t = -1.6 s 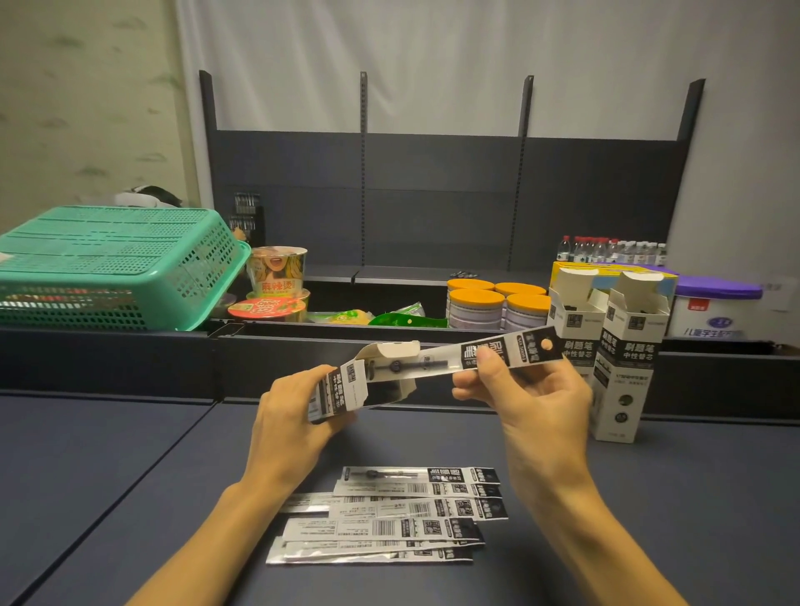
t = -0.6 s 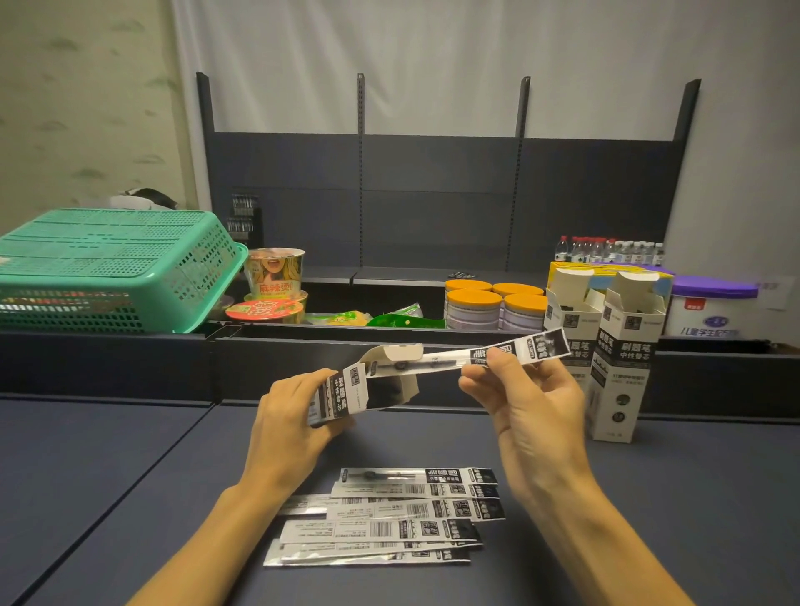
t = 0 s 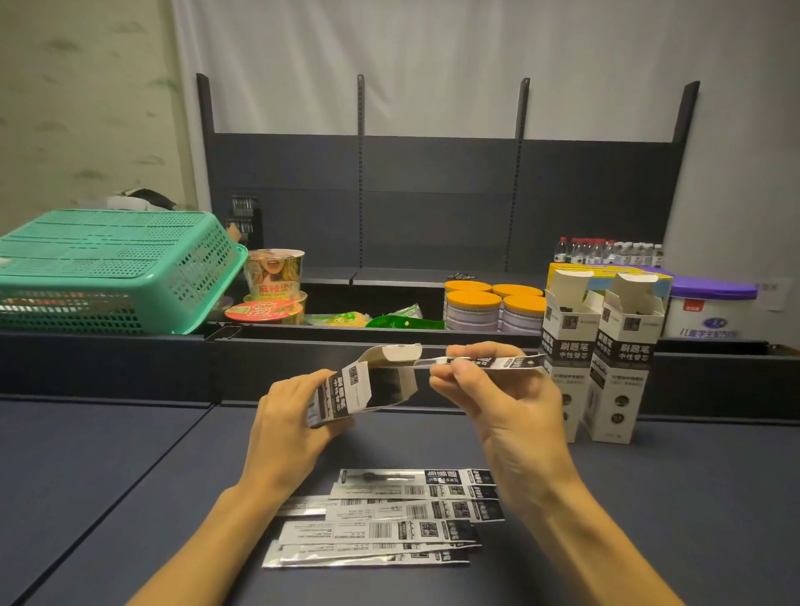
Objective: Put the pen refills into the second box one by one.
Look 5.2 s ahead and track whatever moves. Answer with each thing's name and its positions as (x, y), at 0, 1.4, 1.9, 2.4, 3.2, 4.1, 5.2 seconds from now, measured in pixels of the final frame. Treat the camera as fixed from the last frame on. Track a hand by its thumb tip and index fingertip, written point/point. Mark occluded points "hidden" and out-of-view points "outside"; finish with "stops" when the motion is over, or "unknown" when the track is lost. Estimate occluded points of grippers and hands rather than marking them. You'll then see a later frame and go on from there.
open black-and-white refill box: (361, 385) (374, 405) (377, 406) (381, 407) (372, 409) (378, 419) (378, 415)
pen refill in printed sleeve: (460, 364) (404, 397) (404, 408) hidden hidden hidden hidden
left hand: (349, 423)/(329, 373) (359, 434)/(351, 375) (361, 434)/(355, 378) (368, 433)/(359, 380) (362, 435)/(355, 381) stops
right hand: (459, 365)/(454, 355) (414, 400)/(411, 386) (410, 409)/(403, 390) (412, 408)/(400, 393) (404, 414)/(395, 402) (410, 433)/(376, 400) (411, 440)/(376, 391)

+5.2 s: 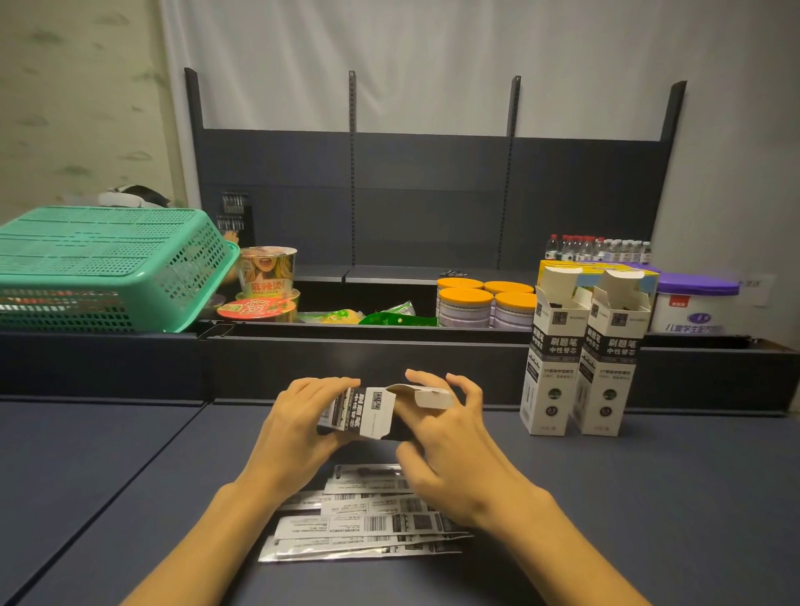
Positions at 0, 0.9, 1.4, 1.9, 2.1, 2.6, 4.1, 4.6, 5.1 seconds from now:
open black-and-white refill box: (371, 411) (358, 382) (351, 369) (353, 369) (353, 370) (351, 368) (365, 395) stops
pen refill in printed sleeve: (400, 471) (400, 471) (414, 470) (412, 465) (411, 464) (429, 400) (421, 390) hidden hidden
left hand: (356, 437)/(354, 380) (349, 418)/(331, 367) (348, 412)/(324, 360) (352, 413)/(331, 363) (351, 414)/(329, 362) (350, 412)/(328, 363) (362, 430)/(351, 371) stops
right hand: (404, 434)/(370, 387) (432, 400)/(415, 377) (436, 477)/(433, 453) (441, 461)/(446, 453) (447, 458)/(448, 459) (437, 387)/(441, 389) (413, 389)/(408, 377) (406, 397)/(397, 386) (405, 398)/(399, 395)

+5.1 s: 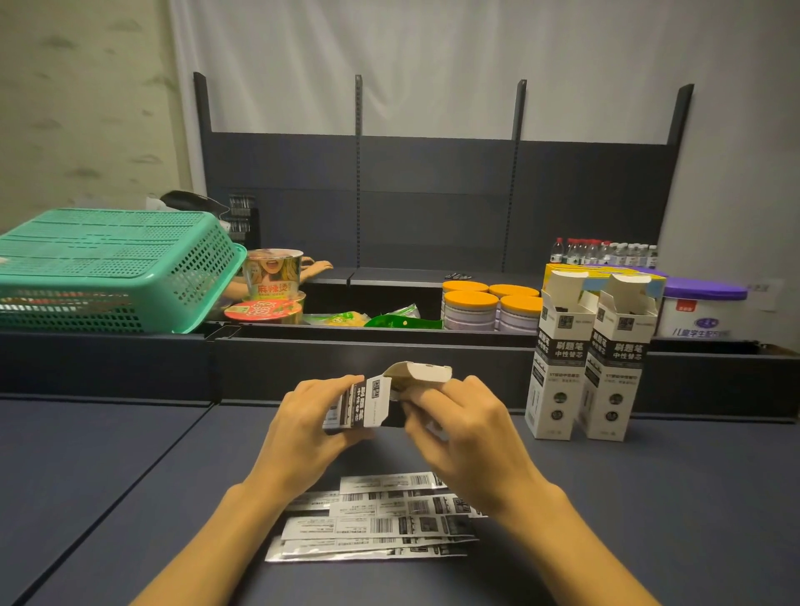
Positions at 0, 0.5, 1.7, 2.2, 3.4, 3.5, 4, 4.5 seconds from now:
open black-and-white refill box: (372, 400) (377, 407) (372, 400) (367, 379) (358, 367) (358, 367) (356, 366) (357, 377)
pen refill in printed sleeve: (416, 481) (416, 481) (416, 481) (416, 481) (416, 470) (418, 457) (433, 409) (489, 340)
left hand: (368, 433)/(360, 375) (371, 435)/(363, 379) (366, 431)/(356, 376) (362, 419)/(341, 368) stops
right hand: (411, 401)/(405, 398) (404, 411)/(395, 400) (410, 408)/(396, 390) (441, 382)/(432, 374) (465, 465)/(459, 467) (464, 457)/(463, 460) (451, 397)/(454, 388) (497, 344)/(491, 339)

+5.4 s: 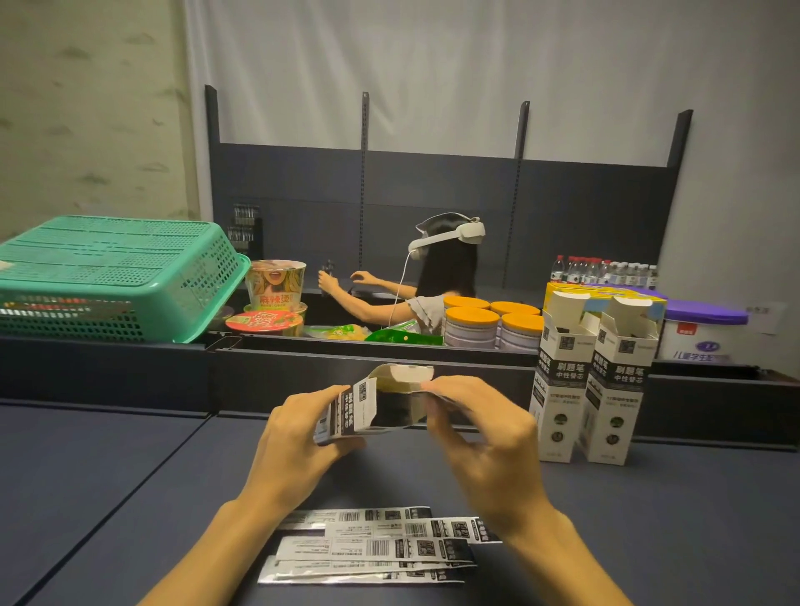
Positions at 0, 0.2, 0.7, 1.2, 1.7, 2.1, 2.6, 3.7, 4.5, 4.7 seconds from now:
open black-and-white refill box: (371, 405) (373, 406) (372, 407) (374, 415) (374, 419) (374, 421) (372, 414) (375, 421) (377, 423) (374, 416)
pen refill in printed sleeve: (432, 399) (426, 399) (407, 395) hidden hidden hidden hidden hidden hidden hidden
left hand: (359, 443)/(346, 384) (362, 445)/(350, 385) (360, 444)/(349, 385) (360, 449)/(354, 389) stops
right hand: (429, 400)/(424, 380) (423, 400)/(420, 379) (415, 408)/(408, 395) (420, 406)/(417, 392) (415, 419)/(405, 404) (399, 438)/(392, 420) (401, 433)/(400, 419) (411, 431)/(400, 413) (403, 444)/(386, 422) (407, 442)/(386, 420)

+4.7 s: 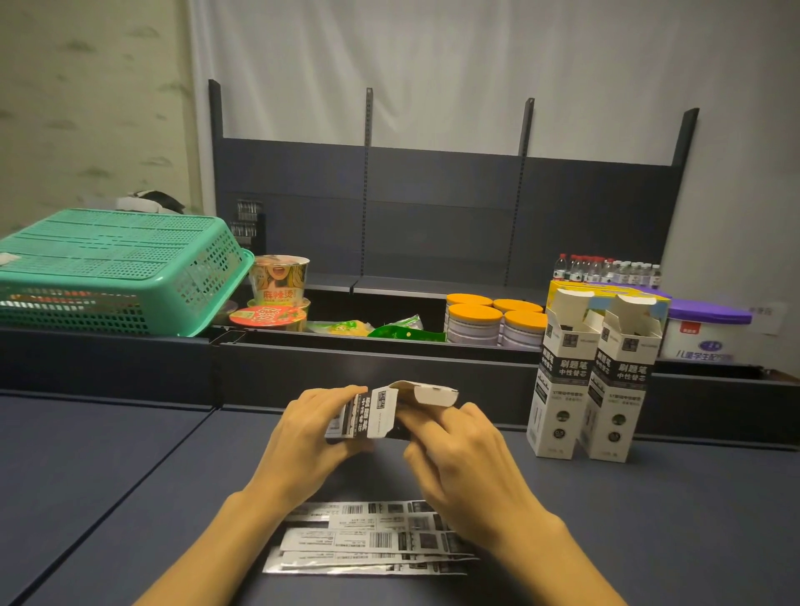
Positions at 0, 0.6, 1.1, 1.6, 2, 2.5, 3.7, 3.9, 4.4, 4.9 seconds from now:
open black-and-white refill box: (378, 411) (380, 417) (377, 410) (366, 387) (366, 384) (366, 386) (364, 384) (362, 383) (373, 395) (374, 398)
pen refill in printed sleeve: (415, 522) (415, 522) (415, 522) (415, 522) (415, 522) (415, 526) (441, 423) (485, 380) (511, 350) (457, 368)
left hand: (372, 444)/(363, 384) (369, 446)/(363, 388) (366, 444)/(359, 385) (360, 429)/(341, 374) (363, 426)/(342, 372) (362, 428)/(342, 374) (362, 427)/(338, 373) (363, 427)/(342, 372) (366, 433)/(351, 377) (363, 437)/(352, 378)
right hand: (411, 437)/(390, 414) (414, 442)/(408, 435) (417, 435)/(395, 404) (443, 427)/(436, 420) (452, 525)/(447, 512) (440, 510)/(439, 481) (468, 392)/(458, 391) (503, 367)/(498, 355) (525, 355)/(503, 334) (469, 381)/(467, 364)

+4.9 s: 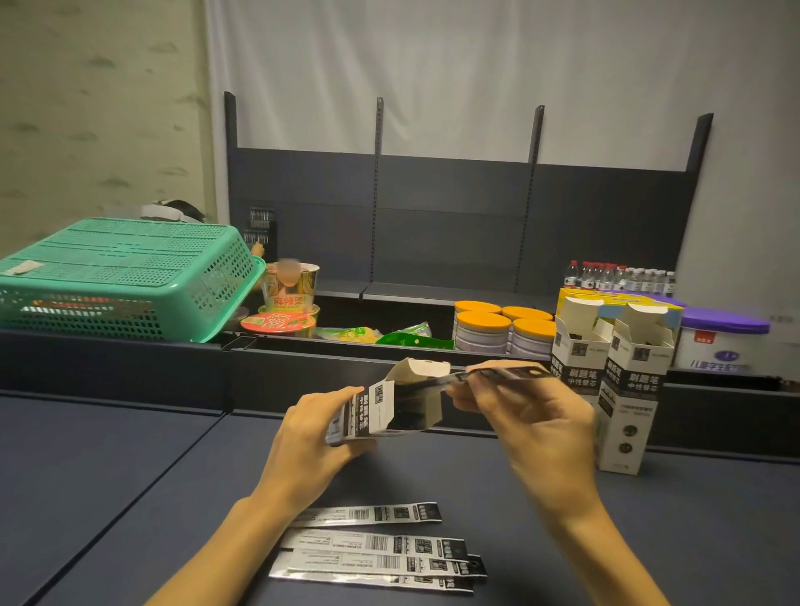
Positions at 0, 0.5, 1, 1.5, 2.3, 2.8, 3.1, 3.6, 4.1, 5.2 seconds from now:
open black-and-white refill box: (381, 405) (387, 412) (388, 417) (394, 422) (397, 425) (389, 415) (384, 398) stops
pen refill in printed sleeve: (462, 377) (438, 396) (426, 404) hidden hidden hidden hidden hidden hidden hidden
pen refill in printed sleeve: (362, 515) (362, 515) (362, 515) (362, 515) (362, 515) (362, 515) (362, 515) (362, 515) (362, 514) (393, 466)
right hand: (475, 389)/(473, 373) (434, 404)/(440, 378) (425, 417)/(421, 402) (423, 424)/(416, 414) (418, 440)/(406, 418) (430, 434)/(402, 395) (472, 404)/(456, 389) (410, 508)/(411, 482) (406, 507)/(405, 477) (420, 432)/(423, 435)

